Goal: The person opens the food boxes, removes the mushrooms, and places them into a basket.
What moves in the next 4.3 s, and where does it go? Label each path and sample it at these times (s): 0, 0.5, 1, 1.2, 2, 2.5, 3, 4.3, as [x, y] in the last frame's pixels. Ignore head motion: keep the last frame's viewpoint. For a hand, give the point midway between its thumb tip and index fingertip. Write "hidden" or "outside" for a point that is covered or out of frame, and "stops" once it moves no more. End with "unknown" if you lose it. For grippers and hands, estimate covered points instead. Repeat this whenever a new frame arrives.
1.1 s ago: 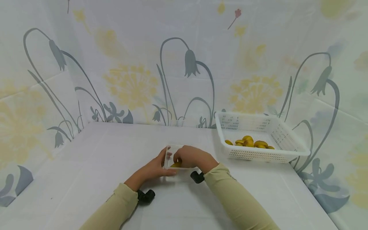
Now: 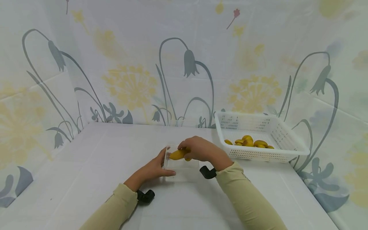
yellow-brown mushroom: [179, 155] [187, 146] [195, 140] [199, 138] [217, 131] [228, 129] [238, 129] [256, 134]
right hand: [183, 155] [190, 147] [198, 142] [202, 139] [219, 133] [230, 131] [240, 130] [258, 135]

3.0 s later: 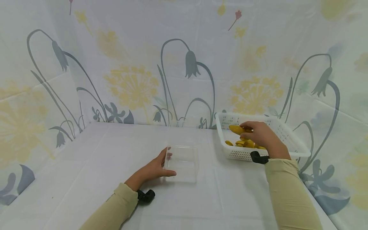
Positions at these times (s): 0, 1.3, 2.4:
yellow-brown mushroom: [239, 130] [257, 135] [258, 145]
right hand: [241, 131] [259, 136] [261, 142]

